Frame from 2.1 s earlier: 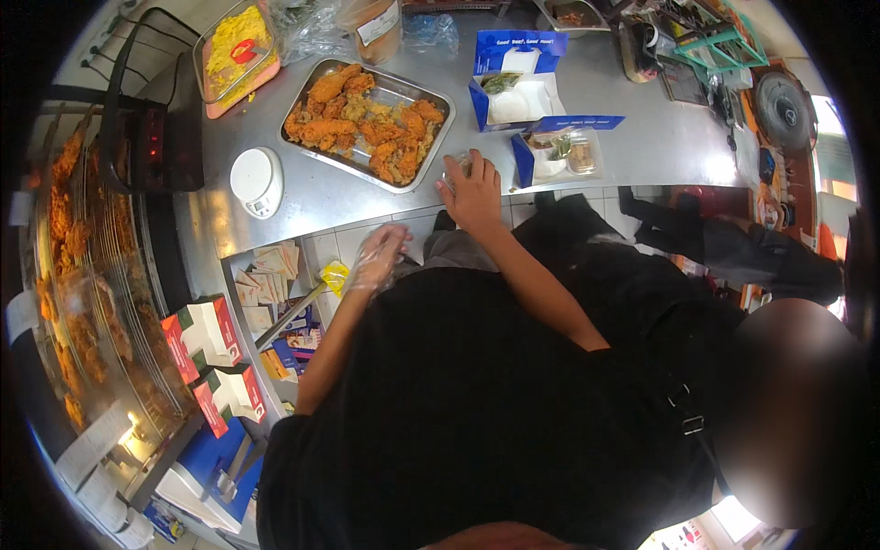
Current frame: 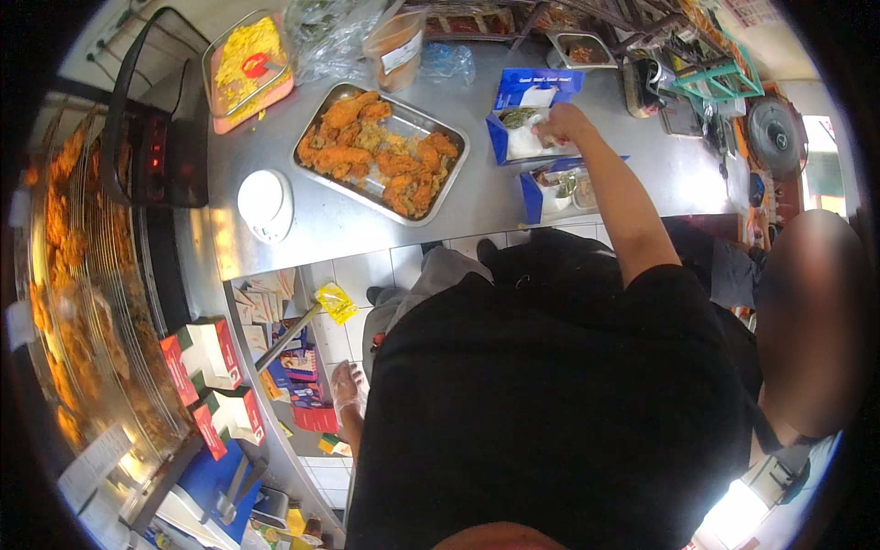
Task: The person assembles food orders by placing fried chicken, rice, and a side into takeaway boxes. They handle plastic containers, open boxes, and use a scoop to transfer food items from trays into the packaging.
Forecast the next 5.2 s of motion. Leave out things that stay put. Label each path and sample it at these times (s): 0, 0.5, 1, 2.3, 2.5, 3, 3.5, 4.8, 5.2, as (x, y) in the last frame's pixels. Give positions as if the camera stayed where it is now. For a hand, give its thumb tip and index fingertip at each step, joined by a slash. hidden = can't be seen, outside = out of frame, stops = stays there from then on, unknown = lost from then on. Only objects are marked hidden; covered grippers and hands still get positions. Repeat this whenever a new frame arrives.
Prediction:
white paper order receipt: hidden hidden hidden (596, 192) (584, 202) (561, 219) (575, 211) (573, 219) (573, 227)
blue takeaway box with food: (564, 190) (564, 190) (564, 190) (583, 184) (575, 182) (581, 159) (578, 174) stops
left hand: (344, 361)/(347, 360) (337, 377)/(344, 376) (360, 402)/(350, 403) (566, 233)/(570, 217) (554, 220)/(560, 208) (573, 200)/(574, 191) (339, 262)/(341, 262) (350, 293)/(347, 295) (336, 309)/(335, 313)
right hand: (533, 133)/(557, 136) (414, 100)/(370, 35) unknown

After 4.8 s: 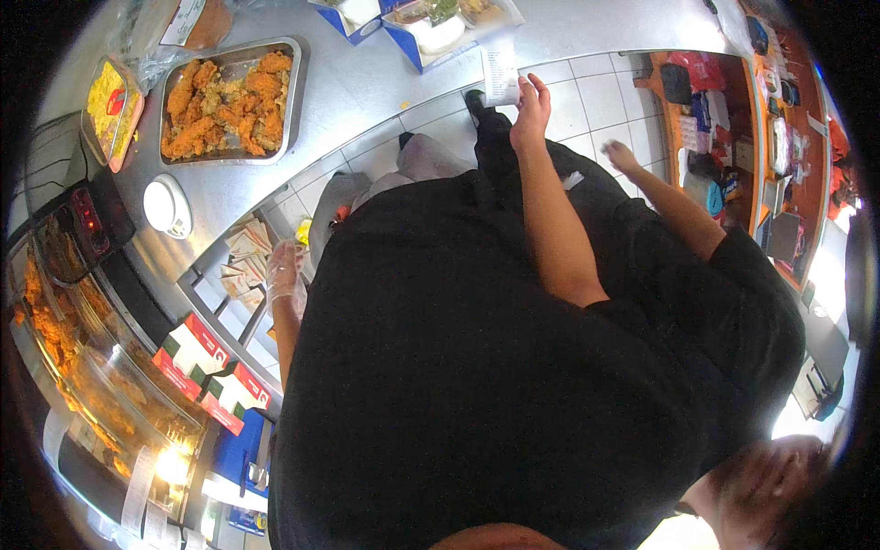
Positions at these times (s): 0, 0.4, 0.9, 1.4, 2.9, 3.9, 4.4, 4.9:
red measuring scoop: (116, 103) (116, 103) (116, 103) (102, 116) (138, 115) (156, 66) (540, 39) (483, 40)
white paper order receipt: (499, 71) (497, 81) (473, 70) (473, 70) (473, 70) (473, 70) (473, 70) hidden
left hand: (290, 241)/(294, 242) (288, 260)/(292, 262) (205, 288)/(222, 285) (124, 183)/(136, 177) (128, 145)/(132, 140) (114, 177)/(125, 163) (490, 106)/(481, 59) (485, 109)/(475, 64)
right hand: (520, 80)/(529, 74) (520, 89)/(521, 82) (552, 87)/(557, 75) (110, 108)/(111, 99) (140, 115)/(141, 106) (174, 60)/(173, 70) (556, 47)/(544, 47) (507, 59)/(499, 29)

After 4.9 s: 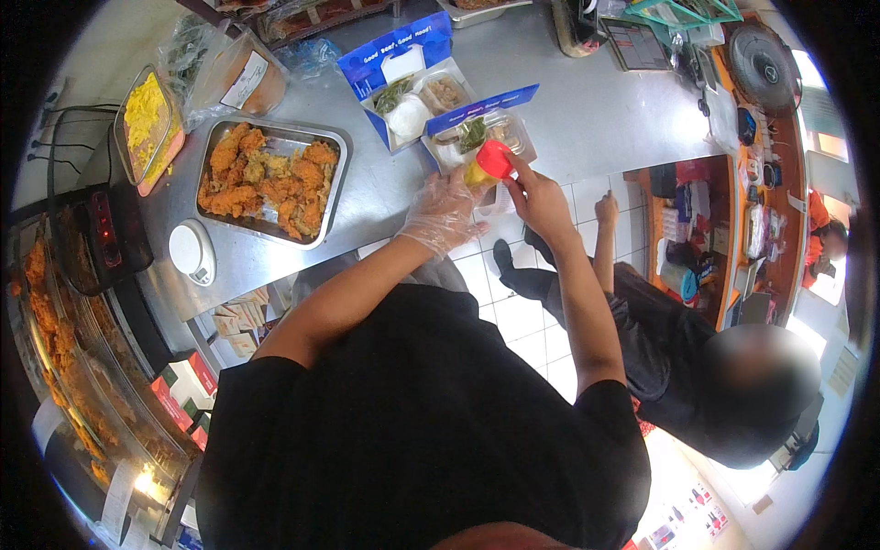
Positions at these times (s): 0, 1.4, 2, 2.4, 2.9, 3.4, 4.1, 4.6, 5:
red measuring scoop: (494, 161) (185, 94) (189, 142) (190, 122) (181, 115) (186, 142) (174, 115) (474, 70) (448, 88)
blue takeaway box with food: (477, 140) hidden (490, 164) stops
metal mesh tray of scrambled egg: (146, 124) (154, 118) (152, 116) (159, 114) (161, 112) (160, 112) (143, 118) stops
left hand: (486, 225)/(483, 182) (164, 171)/(159, 156) (158, 169)/(156, 156) (161, 168)/(160, 156) (161, 169)/(160, 155) (158, 167)/(159, 154) (137, 183)/(139, 176) (394, 174)/(387, 136) (460, 166)/(432, 141)
right hand: (511, 182)/(509, 153) (173, 104)/(177, 91) (179, 149)/(173, 137) (182, 128)/(180, 117) (170, 115)/(173, 120) (170, 150)/(177, 140) (164, 119)/(168, 126) (494, 79)/(482, 82) (461, 78)/(458, 84)

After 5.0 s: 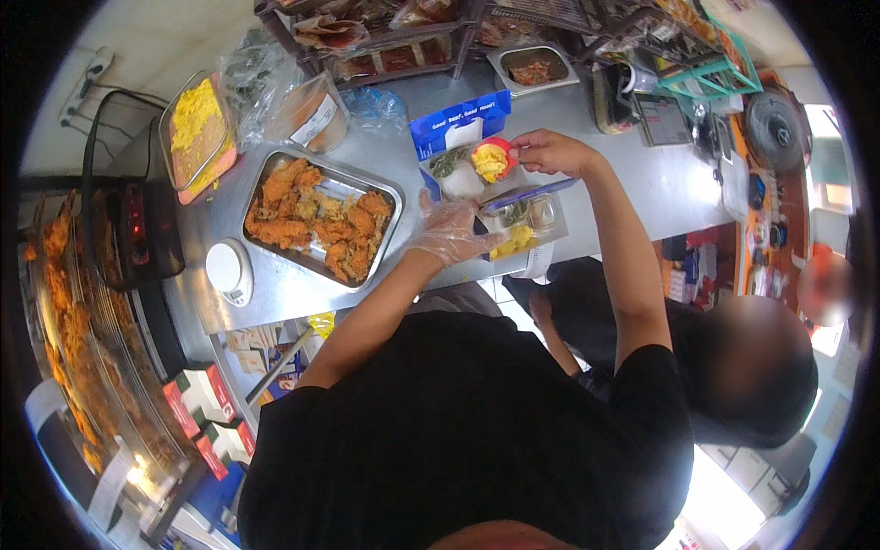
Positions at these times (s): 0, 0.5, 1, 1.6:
red measuring scoop: (495, 158) (497, 162) (471, 184) (486, 175)
right hand: (511, 154)/(506, 157) (514, 165)/(507, 158) (491, 189)/(483, 164) (505, 186)/(499, 164)

